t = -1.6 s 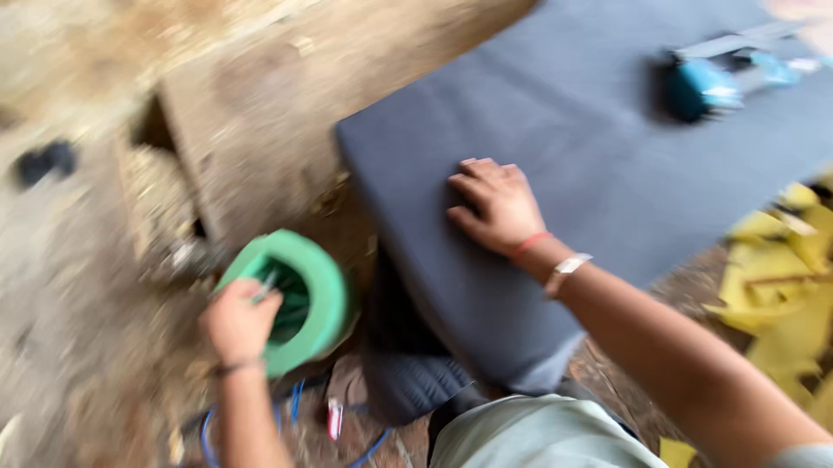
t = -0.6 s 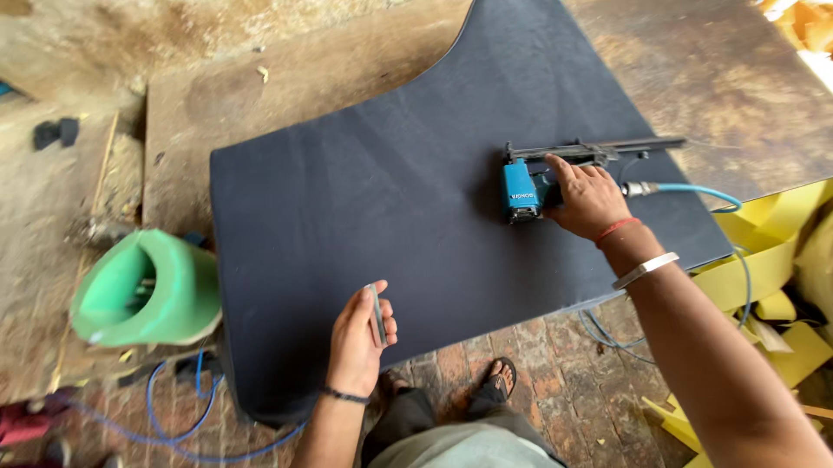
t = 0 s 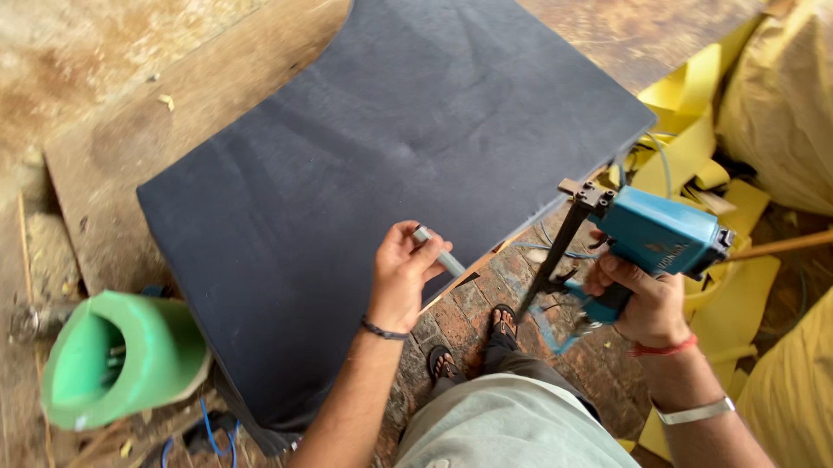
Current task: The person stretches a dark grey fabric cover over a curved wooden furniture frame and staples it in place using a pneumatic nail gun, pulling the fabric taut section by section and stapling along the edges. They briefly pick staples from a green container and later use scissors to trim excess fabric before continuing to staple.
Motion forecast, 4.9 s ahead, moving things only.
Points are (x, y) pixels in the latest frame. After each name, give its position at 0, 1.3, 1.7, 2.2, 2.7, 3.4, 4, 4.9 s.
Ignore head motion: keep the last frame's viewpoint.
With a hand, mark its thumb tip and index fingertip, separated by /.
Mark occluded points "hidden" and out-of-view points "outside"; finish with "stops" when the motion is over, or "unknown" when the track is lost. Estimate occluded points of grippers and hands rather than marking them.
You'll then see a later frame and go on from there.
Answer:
blue pneumatic staple gun: (638, 247) (630, 284) (563, 267) (629, 279) (617, 230) (636, 214) (615, 206) (499, 304)
left hand: (437, 238)/(427, 229) (550, 301)/(540, 304) (485, 355)/(482, 349) (514, 237)/(501, 191) (523, 174)/(515, 143) (516, 172)/(511, 139) (517, 170)/(511, 139) (402, 236)/(376, 208)
right hand: (607, 259)/(599, 233) (588, 292)/(577, 274) (528, 272)/(523, 263) (584, 285)/(592, 284) (576, 233)/(555, 237) (604, 252)/(602, 206) (607, 237)/(595, 197) (470, 308)/(464, 308)

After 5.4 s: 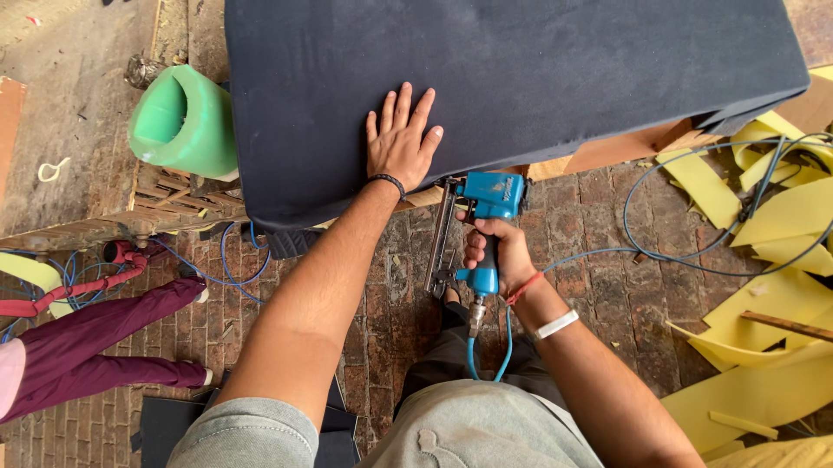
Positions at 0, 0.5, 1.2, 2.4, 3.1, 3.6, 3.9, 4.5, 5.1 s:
blue pneumatic staple gun: (484, 221) (493, 223) (540, 222) (410, 238) (405, 249) (351, 257) (337, 274) (344, 276) (349, 259)
left hand: (442, 124)/(433, 82) (441, 122)/(435, 83) (466, 134)/(455, 90) (374, 173)/(370, 127) (288, 220)/(295, 199) (278, 209)/(299, 210) (298, 210)/(291, 197) (312, 218)/(314, 174) (310, 219)/(311, 169)
right hand: (476, 218)/(456, 213) (481, 243)/(478, 224) (533, 257)/(555, 211) (412, 270)/(423, 224) (394, 279)/(401, 284) (366, 287)/(353, 238) (355, 299)/(336, 252) (358, 301)/(345, 252) (365, 270)/(348, 234)

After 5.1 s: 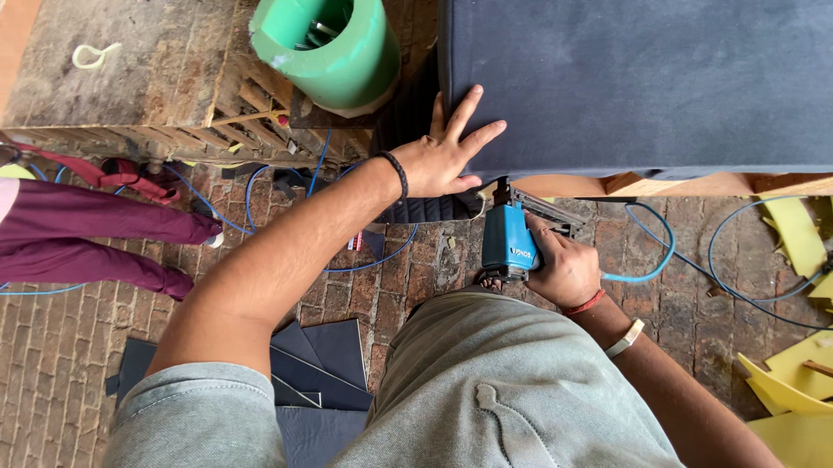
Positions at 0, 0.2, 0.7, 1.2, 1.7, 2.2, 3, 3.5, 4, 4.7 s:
blue pneumatic staple gun: (515, 241) (508, 242) (499, 244) (503, 243) (569, 236) (560, 227) (633, 265) (827, 343) outside outside
left hand: (473, 184)/(502, 125) (470, 183)/(500, 122) (463, 182)/(498, 121) (462, 185)/(497, 121) (476, 172)/(492, 121) (476, 165)/(488, 118) (628, 155)/(645, 106) (718, 200)/(737, 132) outside outside
right hand: (530, 257)/(528, 212) (525, 266)/(523, 222) (512, 262)/(503, 209) (507, 268)/(508, 215) (544, 243)/(544, 243) (542, 235)/(525, 220) (598, 299)/(642, 250) (747, 359)/(815, 333) outside outside

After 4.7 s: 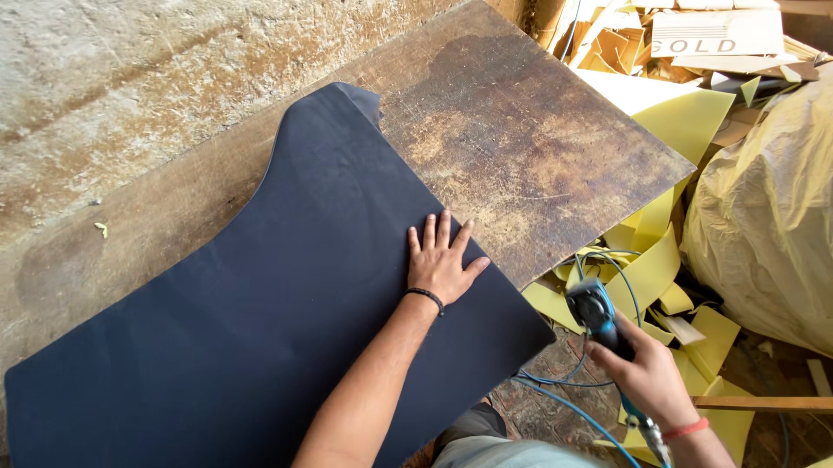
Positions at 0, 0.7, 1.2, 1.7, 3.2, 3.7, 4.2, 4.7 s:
blue pneumatic staple gun: (599, 316) (541, 188) (525, 184) (532, 193) stops
wooden furniture frame with dark grey fabric cover: (286, 319) (286, 319) (286, 319) (287, 310) (297, 326) (306, 318) (303, 311) (305, 296)
left hand: (485, 259)/(468, 219) (455, 218)/(442, 206) (444, 246)/(410, 231) (356, 348)/(318, 348) (329, 293)/(296, 279) (259, 445)/outside outside/(268, 467) outside
right hand: (591, 350)/(604, 312) (552, 217)/(538, 185) (511, 208)/(506, 193) (403, 258)/(400, 208) (361, 187)/(376, 177) (340, 151)/(345, 155) (328, 146)/(321, 151) (377, 126)/(362, 129)

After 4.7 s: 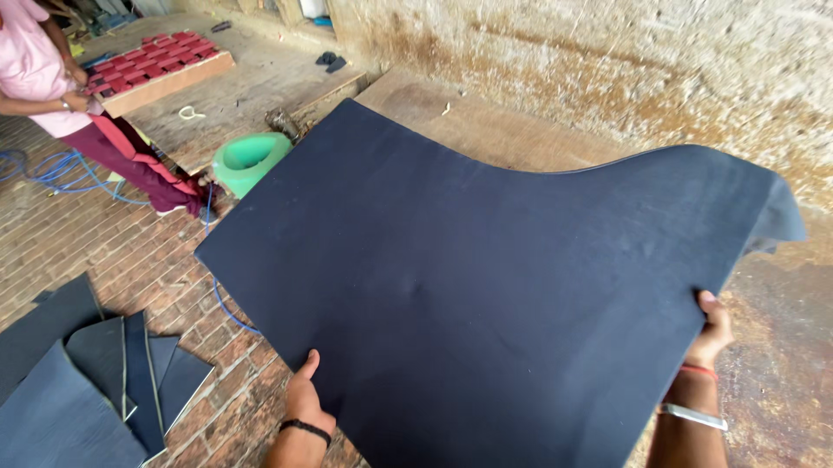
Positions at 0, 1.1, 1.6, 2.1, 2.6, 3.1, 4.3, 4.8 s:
wooden furniture frame with dark grey fabric cover: (475, 299) outside outside (455, 420) (137, 91) (196, 135) (387, 98) (368, 115)
left hand: (315, 348)/(332, 350) (672, 311)/(702, 340) (693, 435)/outside (537, 331)/(549, 342) (290, 212)/(339, 173) (291, 216)/(301, 185) (462, 205)/(454, 136) (413, 133)/(419, 129)

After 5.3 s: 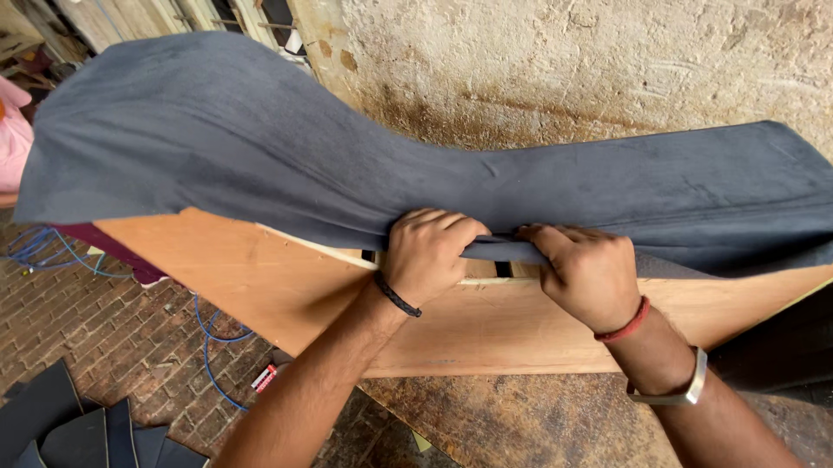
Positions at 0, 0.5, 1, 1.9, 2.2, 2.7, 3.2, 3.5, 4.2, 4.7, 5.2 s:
wooden furniture frame with dark grey fabric cover: (423, 241) (398, 239) (402, 232) (426, 238) (429, 236) (431, 227) (434, 228) (426, 228) (432, 227) (417, 228) (423, 228)
left hand: (469, 228)/(482, 231) (474, 250)/(481, 246) (477, 249)/(482, 251) (462, 190)/(470, 183) (455, 190)/(474, 180) (468, 172)/(470, 173) (480, 184)/(475, 193) (490, 202)/(475, 209) (487, 184)/(482, 190) (486, 205)/(482, 212) (481, 244)/(481, 242)
right hand: (542, 244)/(519, 230) (512, 202)/(528, 153) (481, 233)/(448, 222) (551, 184)/(531, 165) (521, 196)/(502, 170) (513, 171)/(510, 166) (512, 166)/(510, 168) (507, 199)/(506, 187) (513, 167)/(518, 168) (516, 179)/(517, 177) (534, 250)/(508, 222)

